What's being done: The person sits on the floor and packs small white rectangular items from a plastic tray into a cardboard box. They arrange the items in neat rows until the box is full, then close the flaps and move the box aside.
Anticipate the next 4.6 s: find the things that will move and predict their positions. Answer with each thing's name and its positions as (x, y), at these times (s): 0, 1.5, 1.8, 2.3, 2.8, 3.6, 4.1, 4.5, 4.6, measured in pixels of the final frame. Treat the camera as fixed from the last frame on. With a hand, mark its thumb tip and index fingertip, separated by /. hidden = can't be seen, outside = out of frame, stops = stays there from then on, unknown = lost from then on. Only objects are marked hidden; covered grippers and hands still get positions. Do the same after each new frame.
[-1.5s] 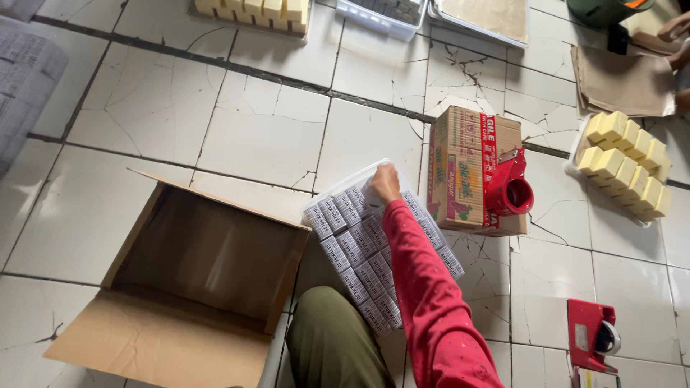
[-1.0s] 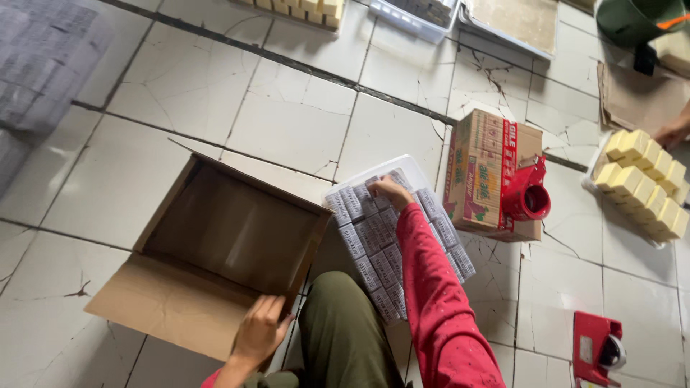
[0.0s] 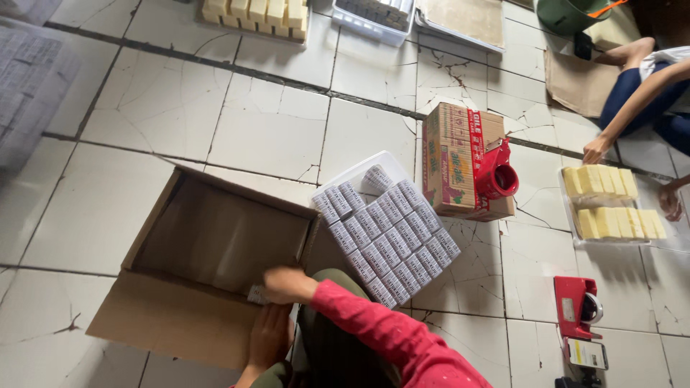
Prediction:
small white printed packet: (351, 196) (274, 277) (268, 280) (269, 280) (264, 277) (258, 283) stops
small white printed packet: (339, 202) (339, 202) (339, 202) (336, 201) (250, 256) (267, 267) stops
small white printed packet: (326, 208) (326, 208) (326, 208) (326, 208) (326, 208) (323, 206) (333, 187) (276, 252) (283, 252)
left hand: (285, 316)/(291, 301) (284, 310)/(290, 295) (278, 311)/(288, 300) (282, 305)/(287, 285) (270, 307)/(281, 288) (282, 304)/(286, 268) (282, 300)/(288, 274) stops
right hand: (259, 290)/(276, 293) (269, 276)/(270, 273) (266, 279)/(273, 266) (330, 204)/(332, 201) (254, 266)/(244, 248) (331, 192)/(329, 190) (332, 199)/(330, 174) (274, 261)/(275, 242) (286, 253)/(284, 251)

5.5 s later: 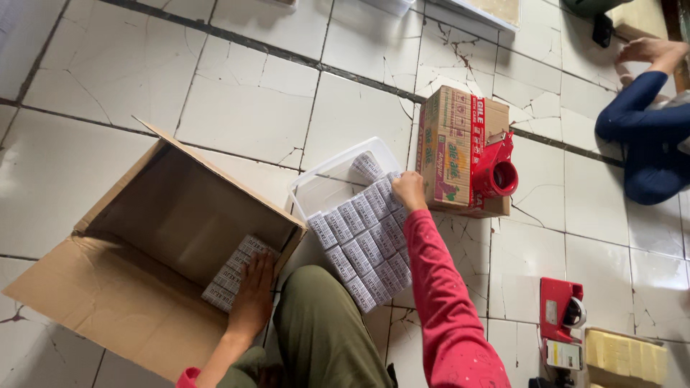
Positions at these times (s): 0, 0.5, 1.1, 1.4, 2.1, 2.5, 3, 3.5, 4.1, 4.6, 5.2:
small white printed packet: (397, 185) (395, 187) (398, 185) (391, 187) (258, 235) (264, 233) stops
small white printed packet: hidden hidden hidden hidden hidden hidden (385, 192) (390, 193) (276, 207) (266, 207) (281, 220)
left hand: (264, 286)/(269, 257) (262, 288)/(269, 258) (261, 286)/(270, 256) (262, 286)/(270, 257) (266, 293)/(271, 257) (285, 283)/(269, 251) (272, 272)/(281, 238) (296, 272)/(280, 233) (284, 216)/(279, 193) (270, 204)/(254, 198) (277, 215)/(259, 220)
right hand: (399, 183)/(397, 189) (393, 178)/(392, 182) (396, 190)/(394, 184) (390, 189)/(392, 186) (252, 243)/(261, 234) (262, 221)/(255, 206) (273, 191)/(278, 168) (388, 196)/(383, 192) (287, 221)/(278, 193) (341, 186)/(348, 171) (370, 205)/(370, 194)

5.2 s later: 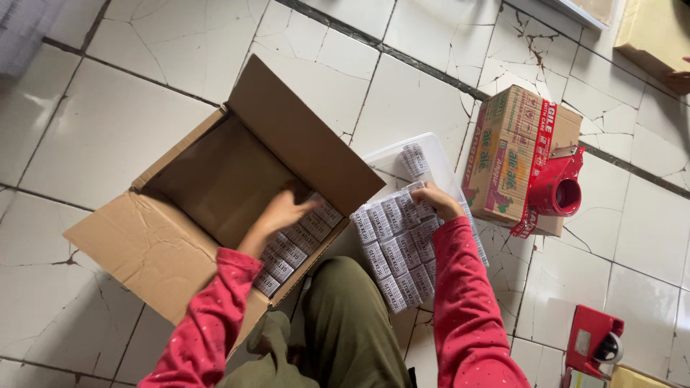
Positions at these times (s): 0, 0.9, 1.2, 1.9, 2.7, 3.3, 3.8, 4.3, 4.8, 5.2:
small white printed packet: (420, 199) (232, 263) (220, 260) stops
small white printed packet: hidden (404, 211) (408, 210) (233, 235) (236, 243) stops
small white printed packet: hidden hidden hidden (391, 217) (408, 202) (255, 228) stops
small white printed packet: hidden hidden hidden (378, 224) (378, 224) (378, 224) (383, 223) (254, 202) (266, 215) (266, 215)
left hand: (321, 205)/(301, 206) (251, 236)/(239, 237) (250, 225)/(244, 222) (242, 200)/(237, 231) (241, 194)/(228, 197) (256, 201)/(256, 228) (258, 198)/(255, 209) (240, 187)/(260, 200) (269, 209)/(259, 220) (251, 199)/(234, 193)
right hand: (414, 207)/(414, 194) (329, 202)/(324, 199) (403, 217)/(398, 211) (227, 237)/(237, 237) (395, 215)/(412, 187) (248, 206)/(258, 219) (377, 228)/(379, 218) (246, 227)/(257, 189) (367, 207)/(361, 203) (353, 231)/(364, 209)

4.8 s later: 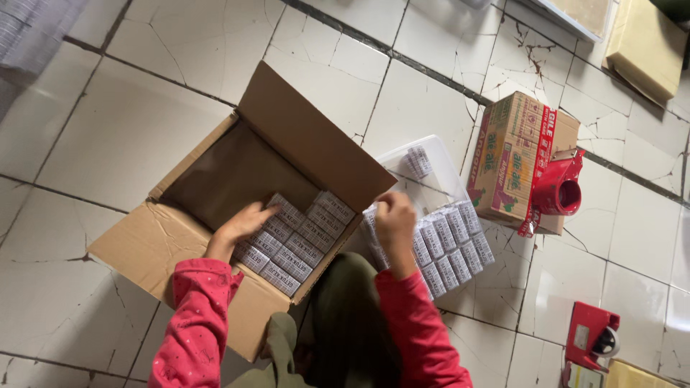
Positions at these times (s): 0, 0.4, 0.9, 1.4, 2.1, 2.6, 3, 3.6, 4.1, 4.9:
small white printed packet: (372, 224) (375, 221) (306, 192) (292, 199) (297, 203) stops
small white printed packet: hidden hidden hidden hidden (474, 222) (469, 224) (463, 226) (466, 224) (460, 225) (322, 190)
left hand: (285, 208)/(274, 219) (269, 197)/(250, 192) (181, 205)/(132, 183) (182, 175)/(137, 141) (287, 189)/(268, 205) (282, 191)/(273, 187) (260, 218)/(260, 200) (253, 218)/(257, 199) (254, 215)/(258, 199) (316, 197)/(314, 170)
right hand: (381, 206)/(374, 203) (364, 230)/(373, 209) (310, 204)/(302, 177) (289, 205)/(293, 211) (454, 279)/(428, 280) (469, 224)/(469, 213) (461, 219)/(459, 229) (459, 218)/(461, 218) (457, 230)/(461, 225) (328, 216)/(323, 180)

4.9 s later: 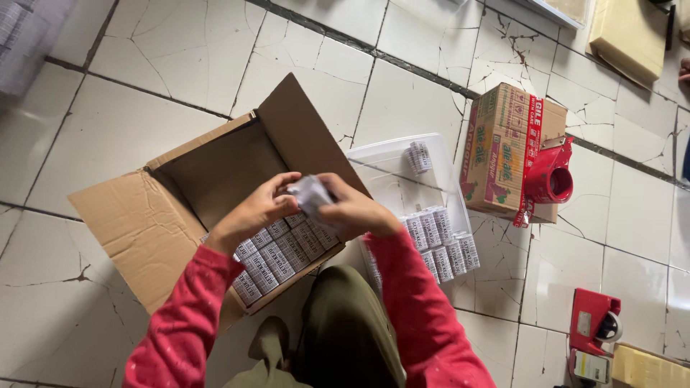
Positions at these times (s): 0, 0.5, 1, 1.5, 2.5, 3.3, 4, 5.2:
small white printed packet: (309, 195) (295, 188) (303, 200) stops
small white printed packet: (443, 225) (443, 225) (441, 225) (322, 187) (208, 221) (183, 227) stops
small white printed packet: hidden hidden hidden hidden (426, 228) (213, 204) (192, 215) (192, 215)
small white printed packet: hidden hidden hidden hidden hidden (405, 235) (417, 234) (217, 200)
left hand: (304, 202)/(302, 175) (306, 187)/(292, 167) (291, 188)/(280, 183) (206, 164)/(214, 173) (224, 190)/(221, 184) (207, 148)/(210, 182) (228, 157)/(217, 173) (238, 189)/(232, 193)
right hand: (317, 220)/(310, 185) (304, 217)/(310, 182) (437, 227)/(433, 226) (339, 205)/(318, 153) (427, 234)/(422, 227) (201, 197)/(212, 197) (409, 236)/(404, 235) (260, 213)/(250, 192)

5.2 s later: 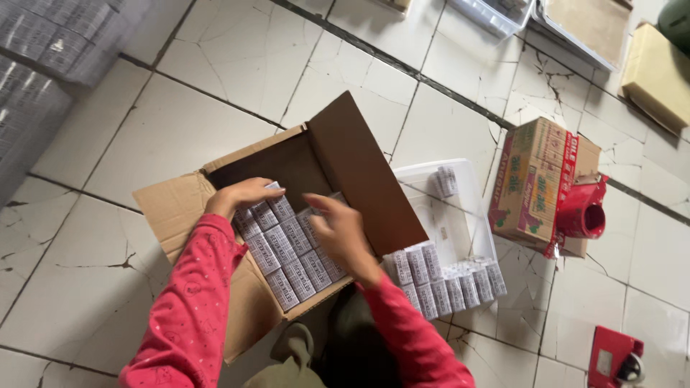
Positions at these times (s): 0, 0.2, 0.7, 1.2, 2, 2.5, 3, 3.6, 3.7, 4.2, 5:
small white printed packet: (431, 261) (431, 261) (457, 252) (293, 198) (284, 192) stops
small white printed packet: (417, 265) (417, 265) (417, 265) (417, 265) (412, 267) (328, 191) (298, 187) (309, 185) stops
small white printed packet: (402, 267) (402, 267) (402, 267) (402, 267) (402, 267) (402, 267) (402, 267) (394, 268) (395, 266) (362, 193) (319, 174)
left hand: (288, 194)/(278, 197) (282, 194)/(275, 194) (277, 204)/(277, 195) (277, 207)/(286, 180) (308, 217)/(293, 184) (306, 229)/(290, 194) (305, 232)/(290, 193) (325, 221)/(307, 184) (325, 220)/(307, 184) (359, 220)/(350, 180) (317, 179)/(311, 160)
right hand: (314, 218)/(305, 198) (444, 234)/(443, 222) (453, 249)/(465, 248) (284, 185)/(288, 188) (407, 272)/(408, 253) (330, 197)/(314, 161) (291, 186)/(299, 189) (391, 276)/(394, 267) (393, 278)/(395, 257) (362, 210)/(356, 182) (346, 265)/(352, 239)

